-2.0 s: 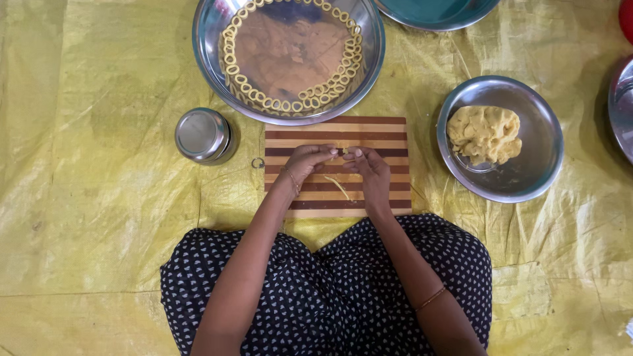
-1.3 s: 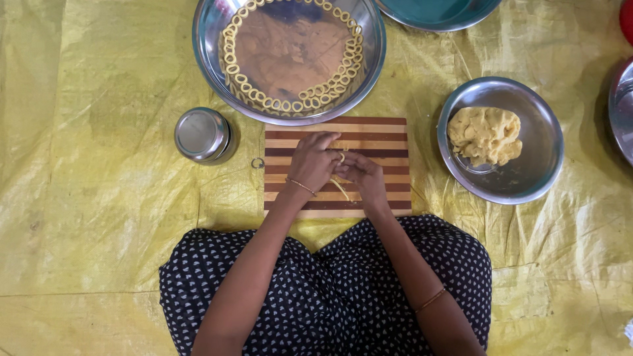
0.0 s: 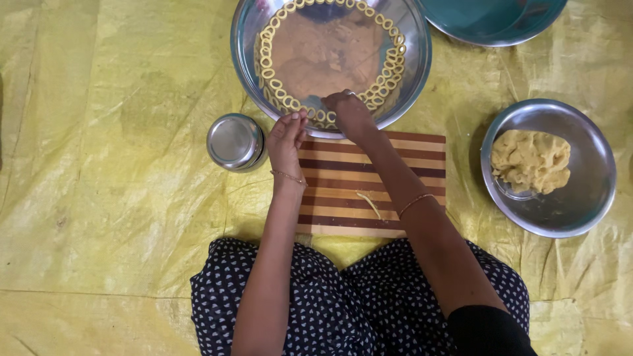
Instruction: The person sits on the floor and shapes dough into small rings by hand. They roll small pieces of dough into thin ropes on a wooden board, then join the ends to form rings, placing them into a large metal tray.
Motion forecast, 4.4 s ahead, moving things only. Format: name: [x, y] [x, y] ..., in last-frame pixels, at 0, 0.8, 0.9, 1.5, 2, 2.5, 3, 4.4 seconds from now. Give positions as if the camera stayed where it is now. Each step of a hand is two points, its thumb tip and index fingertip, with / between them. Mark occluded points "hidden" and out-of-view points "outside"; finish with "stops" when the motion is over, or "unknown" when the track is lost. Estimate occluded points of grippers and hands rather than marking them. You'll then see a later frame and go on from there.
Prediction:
left hand: [296, 114]/[300, 113] [298, 117]/[302, 116] [301, 120]/[307, 119] [331, 169]/[333, 169] [342, 190]/[350, 187] [293, 192]/[297, 189] [281, 182]/[288, 180] [285, 179]/[292, 178]
right hand: [343, 113]/[324, 98] [386, 207]/[387, 197] [386, 231]/[388, 218] [427, 215]/[426, 209] [446, 212]/[448, 201] [518, 190]/[519, 180] [508, 173]/[545, 168] [527, 166]/[531, 163]

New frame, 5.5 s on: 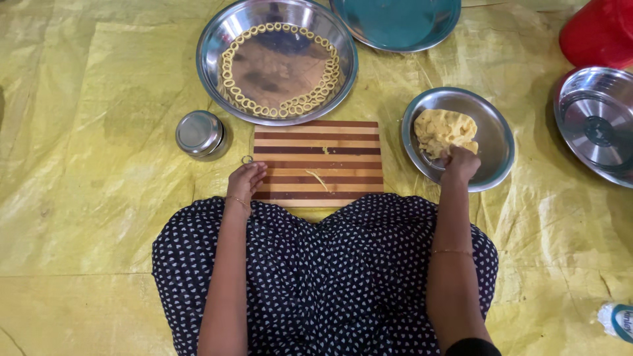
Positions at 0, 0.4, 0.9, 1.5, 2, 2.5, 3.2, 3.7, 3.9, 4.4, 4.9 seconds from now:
dough piece rolled into a long rope: hidden [358, 156] [317, 176] [337, 162] [330, 171] [323, 180] [306, 177] [293, 174] [287, 173] [305, 176] [293, 181]
left hand: [255, 165]/[262, 165] [258, 165]/[264, 164] [259, 166]/[265, 167] [260, 166]/[266, 167] [289, 202]/[274, 167] [302, 182]/[291, 169] [273, 173]/[290, 156] [251, 177]/[278, 151] [261, 173]/[296, 160] [268, 172]/[305, 159] [260, 164]/[298, 151]
right hand: [453, 148]/[452, 149] [377, 149]/[364, 151] [323, 184]/[316, 175] [340, 179]/[328, 167] [319, 164]/[338, 141] [324, 185]/[323, 178] [267, 172]/[274, 147] [250, 185]/[268, 158] [288, 145]/[307, 125] [307, 153]/[328, 140] [307, 170]/[318, 159]

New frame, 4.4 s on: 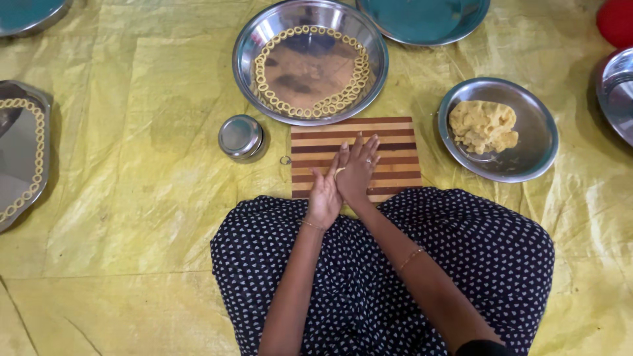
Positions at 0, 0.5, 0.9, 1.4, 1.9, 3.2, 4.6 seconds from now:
dough piece rolled into a long rope: [341, 171] [330, 177] [352, 180] [351, 176] [357, 157] [339, 188] [341, 181]
left hand: [308, 168]/[341, 155] [299, 161]/[334, 147] [311, 165]/[329, 158] [376, 195]/[359, 168] [391, 150]/[369, 125] [334, 188]/[338, 181] [338, 183]/[338, 177]
right hand: [342, 149]/[362, 135] [344, 165]/[353, 154] [364, 191]/[364, 181] [381, 161]/[381, 158] [393, 156]/[391, 150] [393, 179]/[395, 179] [373, 175]/[370, 168]

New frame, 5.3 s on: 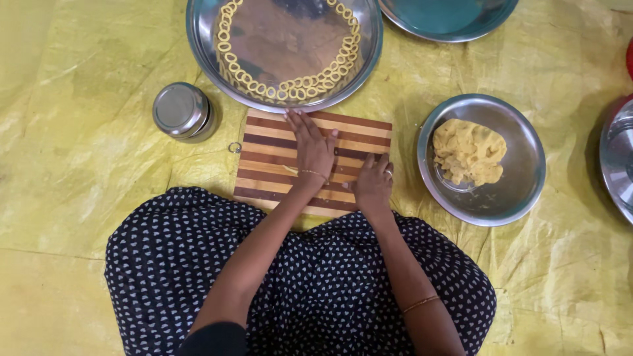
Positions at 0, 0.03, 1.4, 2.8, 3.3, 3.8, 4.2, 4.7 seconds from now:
dough piece rolled into a long rope: [307, 175] [307, 174] [309, 178] [314, 168] [304, 189] [314, 160] [313, 187] [315, 161]
left hand: [336, 128]/[299, 111] [336, 126]/[299, 109] [342, 157]/[319, 125] [342, 124]/[317, 99] [335, 194]/[323, 156] [329, 121]/[304, 96] [326, 174]/[307, 142] [326, 118]/[300, 96]

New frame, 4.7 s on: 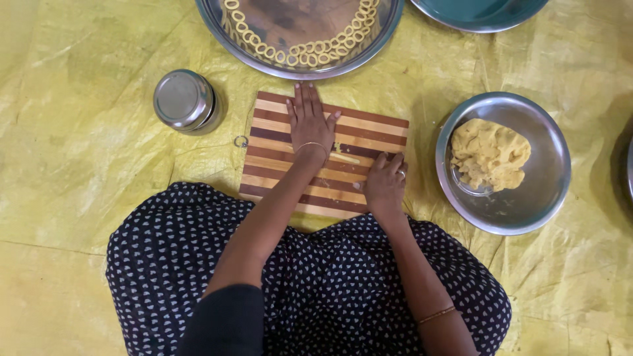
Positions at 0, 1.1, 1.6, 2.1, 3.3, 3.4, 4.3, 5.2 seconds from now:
dough piece rolled into a long rope: [324, 154] [326, 158] [325, 174] [321, 164] [319, 187] [320, 180] [322, 179] [322, 186]
left hand: [338, 109]/[311, 84] [379, 129]/[356, 96] [378, 178]/[362, 140] [383, 162]/[367, 122] [355, 193]/[340, 154] [357, 181]/[342, 143] [361, 176]/[346, 139] [343, 190]/[326, 154]
right hand: [356, 185]/[388, 155] [389, 172]/[384, 155] [383, 175]/[387, 156] [384, 172]/[385, 157] [384, 178]/[388, 158] stops

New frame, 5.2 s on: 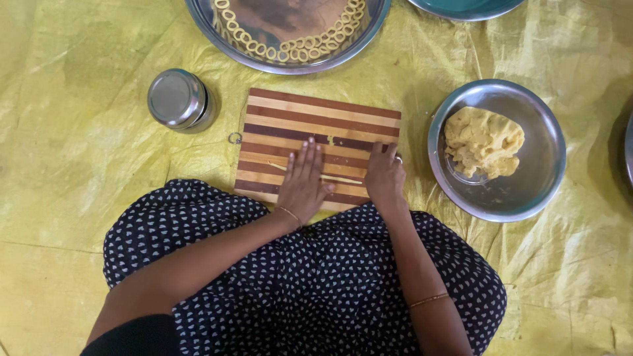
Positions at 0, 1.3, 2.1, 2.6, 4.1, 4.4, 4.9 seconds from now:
dough piece rolled into a long rope: [315, 175] [317, 148] [312, 175] [315, 155] [321, 165] [324, 151] [322, 168]
left hand: [336, 179]/[318, 143] [341, 113]/[317, 82] [326, 160]/[309, 123] [330, 127]/[309, 94] [376, 166]/[359, 130] [379, 130]/[356, 97] [376, 167]/[362, 133]
right hand: [377, 168]/[382, 150] [375, 168]/[381, 151] [377, 168]/[382, 152] [377, 169]/[382, 151] [382, 162]/[380, 152] [384, 159]/[380, 152] [386, 157]/[384, 146]

